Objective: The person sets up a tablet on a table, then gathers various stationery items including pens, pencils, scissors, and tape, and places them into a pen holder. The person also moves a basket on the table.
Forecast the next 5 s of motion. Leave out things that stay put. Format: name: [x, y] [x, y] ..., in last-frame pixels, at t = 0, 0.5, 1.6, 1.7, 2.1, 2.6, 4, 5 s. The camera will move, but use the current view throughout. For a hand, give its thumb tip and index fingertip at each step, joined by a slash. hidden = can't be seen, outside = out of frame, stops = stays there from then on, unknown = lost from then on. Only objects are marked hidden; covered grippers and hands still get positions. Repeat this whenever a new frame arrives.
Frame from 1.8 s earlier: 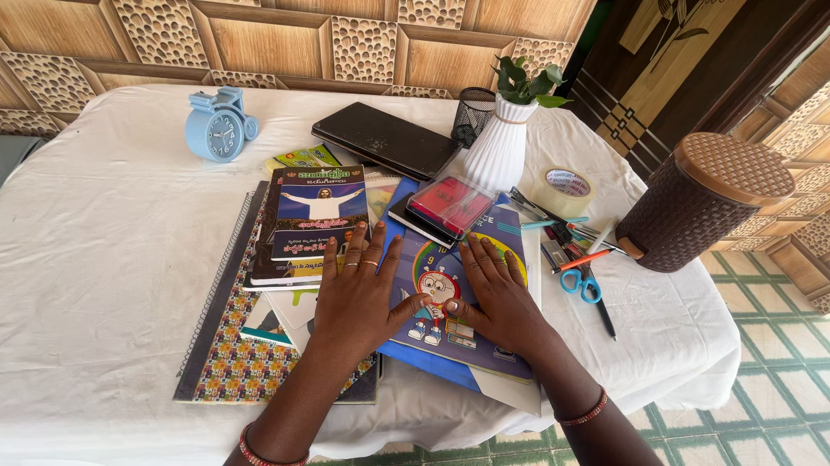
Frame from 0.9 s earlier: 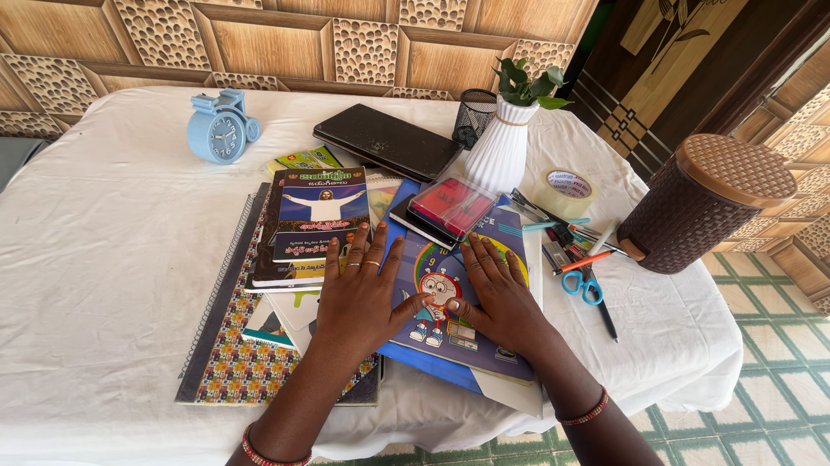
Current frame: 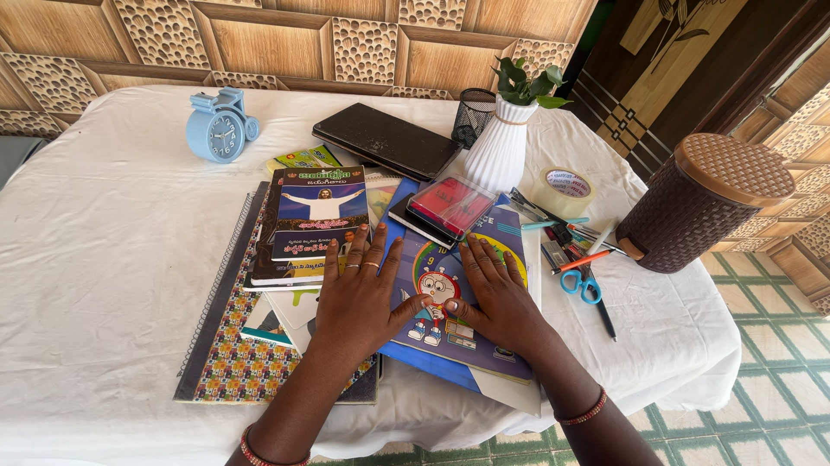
left hand: [426, 298]/[395, 237] [428, 300]/[399, 240] [449, 298]/[445, 285] [452, 299]/[447, 282] [456, 288]/[440, 251] [408, 180]/[398, 156] [380, 146]/[361, 146] [383, 147]/[365, 142]
right hand: [446, 305]/[466, 244] [446, 309]/[465, 246] [509, 296]/[512, 292] [513, 304]/[515, 285] [518, 297]/[517, 259] [470, 195]/[469, 174] [419, 179]/[426, 152] [426, 163]/[428, 157]

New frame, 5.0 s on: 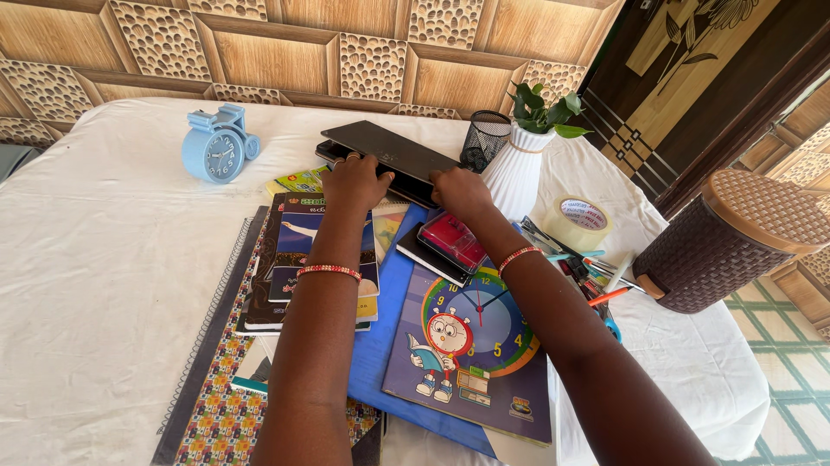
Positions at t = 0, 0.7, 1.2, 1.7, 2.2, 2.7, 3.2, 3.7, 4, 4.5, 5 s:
left hand: [392, 176]/[373, 169] [389, 180]/[371, 165] [380, 173]/[357, 159] [377, 167]/[356, 159] [378, 164]/[362, 152] [377, 167]/[359, 155] [378, 166]/[361, 157] [378, 159]/[357, 159] [377, 151]/[353, 149] [379, 142]/[355, 138] [359, 140]/[336, 139]
right hand: [437, 192]/[439, 185] [446, 158]/[443, 150] [450, 147]/[450, 141] [449, 137]/[455, 136] [449, 141]/[453, 138] [449, 142]/[454, 141] [451, 144]/[457, 143] [454, 134]/[459, 138] [457, 124]/[466, 123] stops

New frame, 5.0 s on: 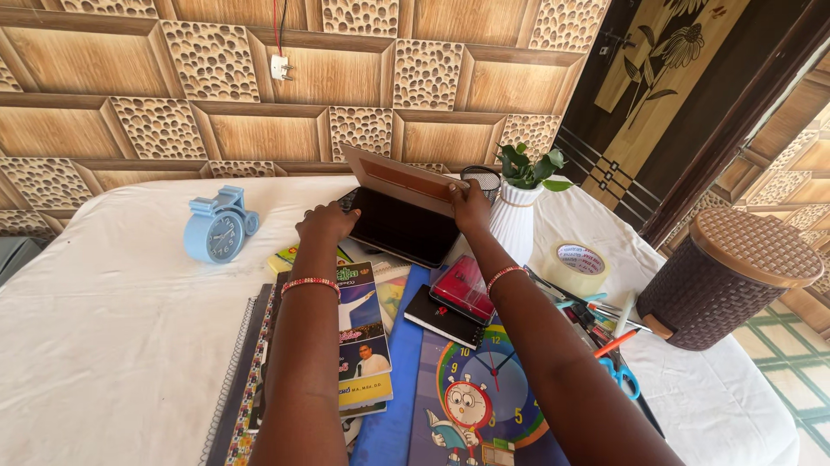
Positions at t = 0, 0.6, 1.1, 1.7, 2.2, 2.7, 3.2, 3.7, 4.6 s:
black tablet with folio cover: [401, 216] [398, 214] [399, 213] [390, 208] [384, 197] [386, 198] [381, 201] stops
left hand: [358, 212]/[335, 213] [343, 208]/[321, 202] [346, 213]/[321, 206] [341, 198]/[312, 191] [328, 160]/[302, 147] [318, 145]/[313, 153] [311, 146]/[312, 154] [309, 147]/[309, 160] [311, 162]/[304, 151]
right hand: [452, 185]/[463, 182] [451, 168]/[460, 177] [458, 156]/[467, 170] [452, 134]/[459, 154] [479, 94]/[471, 107] [476, 94]/[478, 91] [449, 147]/[466, 134] [446, 156]/[446, 159] [429, 168]/[444, 155]

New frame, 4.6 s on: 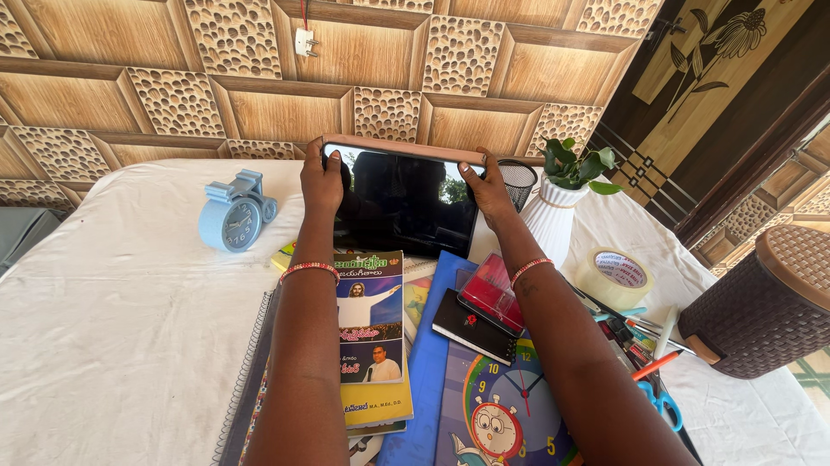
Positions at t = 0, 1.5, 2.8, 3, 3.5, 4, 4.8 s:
left hand: [335, 153]/[327, 140] [343, 165]/[320, 138] stops

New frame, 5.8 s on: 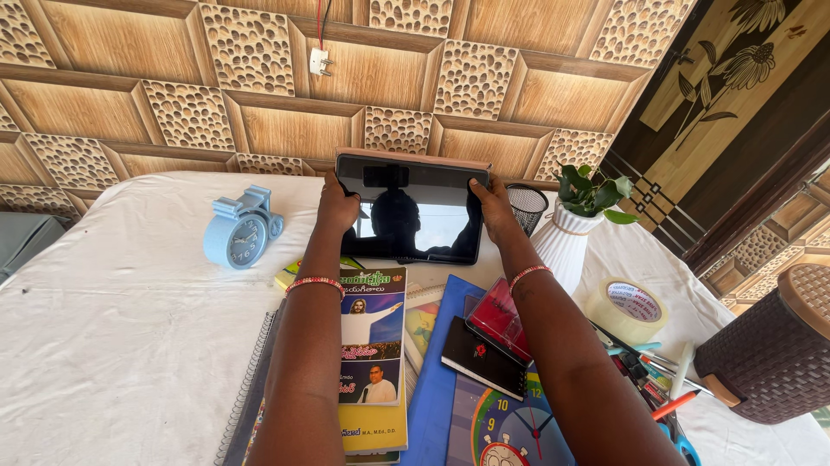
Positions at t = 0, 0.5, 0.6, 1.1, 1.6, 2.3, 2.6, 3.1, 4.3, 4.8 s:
left hand: [355, 198]/[331, 170] [352, 196]/[334, 173] [353, 195]/[336, 171] [352, 195]/[336, 170] [353, 195]/[330, 171] [351, 201]/[335, 181] [351, 198]/[332, 178] [350, 198]/[335, 179] [358, 180]/[330, 175] [362, 181]/[333, 173]

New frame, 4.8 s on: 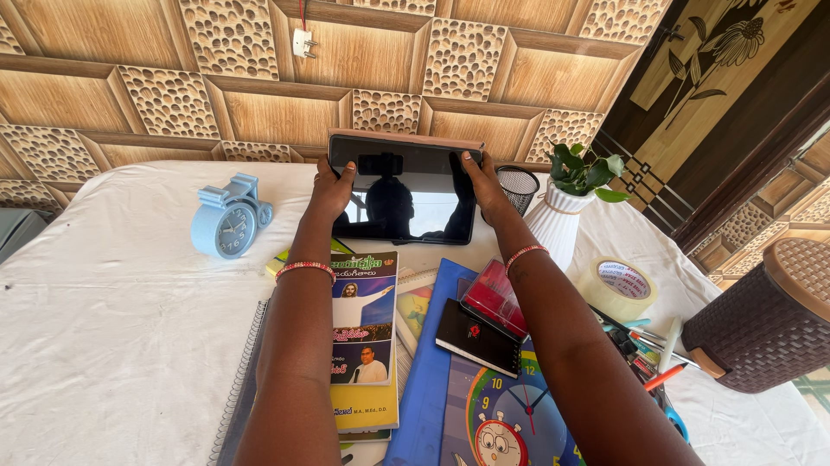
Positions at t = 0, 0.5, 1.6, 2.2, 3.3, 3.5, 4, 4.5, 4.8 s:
left hand: [351, 163]/[322, 155] [354, 166]/[322, 150] [350, 167]/[317, 150] [357, 157]/[321, 143] [468, 176]/[441, 139] [501, 205]/[480, 171] [533, 251]/[517, 216] [534, 268]/[513, 235] [537, 271]/[523, 234]
right hand: [466, 152]/[480, 152] [466, 149]/[481, 149] [470, 152]/[478, 152] [464, 155]/[482, 147] [482, 185]/[496, 152] [494, 214]/[505, 180] [515, 249]/[522, 223] [555, 241]/[580, 237] [549, 239]/[608, 222]

